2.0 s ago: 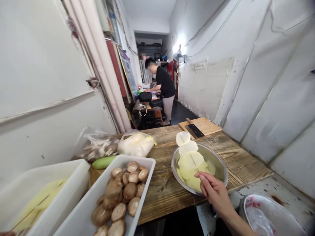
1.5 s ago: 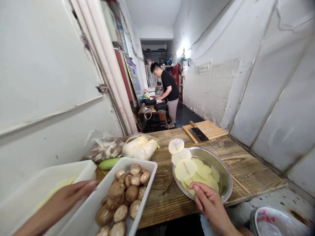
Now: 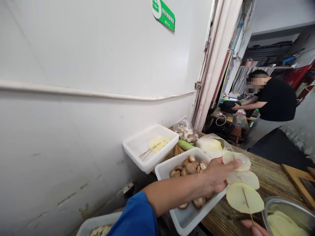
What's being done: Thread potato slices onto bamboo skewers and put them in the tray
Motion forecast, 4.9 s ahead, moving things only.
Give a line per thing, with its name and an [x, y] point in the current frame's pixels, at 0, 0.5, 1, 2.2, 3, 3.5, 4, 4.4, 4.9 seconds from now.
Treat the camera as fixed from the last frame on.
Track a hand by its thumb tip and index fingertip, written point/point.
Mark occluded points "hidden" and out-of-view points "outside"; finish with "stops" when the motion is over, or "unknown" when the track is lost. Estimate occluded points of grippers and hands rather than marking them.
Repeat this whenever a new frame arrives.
bamboo skewer of potato slices: [243, 184] [268, 189] outside outside outside outside outside outside outside
left hand: [245, 162]/[246, 162] [289, 190]/[285, 196] outside outside outside outside outside outside outside

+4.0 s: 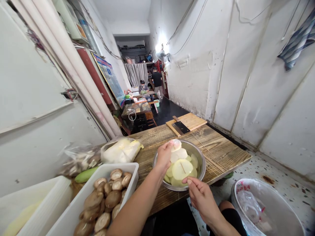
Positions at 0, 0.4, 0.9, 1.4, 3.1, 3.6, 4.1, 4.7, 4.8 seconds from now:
bamboo skewer of potato slices: [180, 160] [180, 160] [181, 159] [180, 160] [7, 213] [23, 217] stops
left hand: [174, 140]/[176, 143] [173, 140]/[176, 142] [175, 140]/[178, 143] [174, 141]/[176, 143] [22, 206]/[12, 209] unknown

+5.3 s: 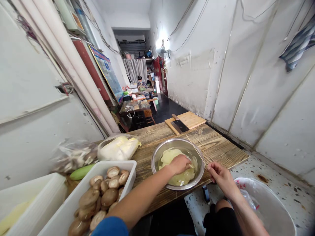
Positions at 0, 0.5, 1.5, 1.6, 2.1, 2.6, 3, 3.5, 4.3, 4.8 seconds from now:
bamboo skewer: [198, 152] [202, 159] [193, 163] [193, 164] [201, 162] [199, 164] [199, 165] [191, 171] [188, 168] [188, 168]
small potato slice: hidden [184, 153] [180, 146] [179, 147] hidden hidden hidden hidden hidden hidden
left hand: [191, 168]/[192, 167] [184, 151]/[184, 153] [179, 144]/[180, 143] [177, 145]/[178, 144] [177, 158]/[177, 158] [181, 177]/[182, 170] [182, 168]/[180, 166] [178, 144]/[177, 145] stops
right hand: [208, 166]/[208, 171] [211, 170]/[207, 170] [207, 179]/[199, 172] [208, 178]/[200, 172] [215, 180]/[209, 172] [214, 182]/[207, 175] [214, 182]/[207, 175] [204, 187]/[198, 181] [199, 183]/[192, 177] [198, 182]/[191, 177]

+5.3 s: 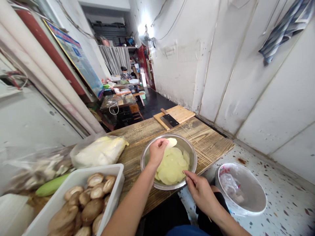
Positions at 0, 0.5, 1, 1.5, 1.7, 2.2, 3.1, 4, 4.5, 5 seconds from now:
bamboo skewer: [179, 164] [178, 163] [179, 163] [188, 171] [187, 165] [186, 163] [186, 168] [188, 164] [184, 153] [190, 147]
potato slice: [170, 142] [170, 142] [171, 144] [175, 146] [179, 148] [179, 149] [175, 147] [185, 153] [187, 157] [195, 155]
left hand: [167, 141]/[168, 141] [166, 140]/[167, 141] [168, 141]/[168, 142] [172, 143]/[172, 143] [176, 144]/[176, 144] [175, 145]/[175, 146] [174, 144]/[175, 143] [183, 152]/[188, 152] [183, 151]/[186, 145] unknown
right hand: [187, 177]/[181, 171] [185, 176]/[179, 171] [187, 176]/[181, 169] [189, 176]/[185, 174] [189, 170]/[184, 165] [188, 170]/[184, 164] [188, 174]/[184, 174] [187, 166]/[184, 170] [189, 167]/[184, 170] [199, 164]/[193, 165]

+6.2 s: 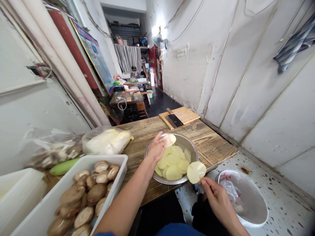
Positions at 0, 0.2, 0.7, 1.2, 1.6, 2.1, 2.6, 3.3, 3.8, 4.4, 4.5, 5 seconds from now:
potato slice: [196, 172] [196, 172] [196, 172] [196, 173] [194, 172] [194, 173] [192, 172] [190, 175] [192, 175] [191, 174] stops
left hand: [168, 141]/[163, 131] [167, 137]/[165, 131] [166, 136]/[164, 135] [167, 136]/[166, 135] [168, 137]/[166, 136] [166, 136]/[165, 136] [167, 138]/[166, 137] [169, 136]/[168, 137] [174, 140]/[173, 142] [171, 137]/[170, 138] stops
right hand: [202, 179]/[197, 184] [202, 180]/[197, 186] [201, 180]/[197, 185] [201, 181]/[197, 185] [200, 181]/[194, 183] [199, 182]/[193, 184] [198, 181]/[192, 182] [196, 185]/[189, 185] [198, 185]/[191, 185] [197, 185]/[189, 183] [195, 185]/[188, 183] [196, 184]/[191, 186]

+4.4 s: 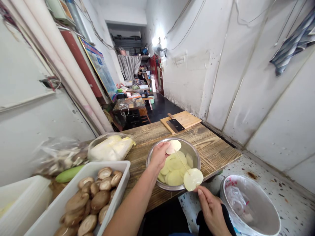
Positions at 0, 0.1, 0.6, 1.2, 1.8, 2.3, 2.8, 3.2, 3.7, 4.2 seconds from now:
bamboo skewer: [186, 167] [185, 167] [185, 168] [183, 167] [183, 169] [182, 171] [182, 172] [178, 164] [184, 165] [187, 159]
potato slice: [193, 180] [192, 179] [191, 180] [188, 184] [188, 187] [188, 191] [186, 190] [183, 181] [191, 177] [193, 168]
potato slice: [174, 147] [173, 147] [172, 148] [175, 145] [177, 147] [176, 146] [177, 147] [170, 143] [173, 143] [187, 153]
left hand: [172, 142]/[171, 143] [171, 142]/[170, 144] [170, 143]/[170, 144] [171, 141]/[171, 141] [173, 144]/[172, 145] [172, 143]/[171, 144] [174, 144]/[173, 146] [167, 141]/[166, 142] [169, 141]/[169, 142] [185, 151]/[185, 154]
right hand: [199, 190]/[192, 189] [197, 191]/[191, 188] [198, 190]/[194, 192] [176, 152]/[174, 158] [177, 151]/[176, 162] [177, 155]/[172, 160] [177, 155]/[174, 162] [185, 165]/[185, 157] [196, 188]/[192, 196] [198, 179]/[192, 181]

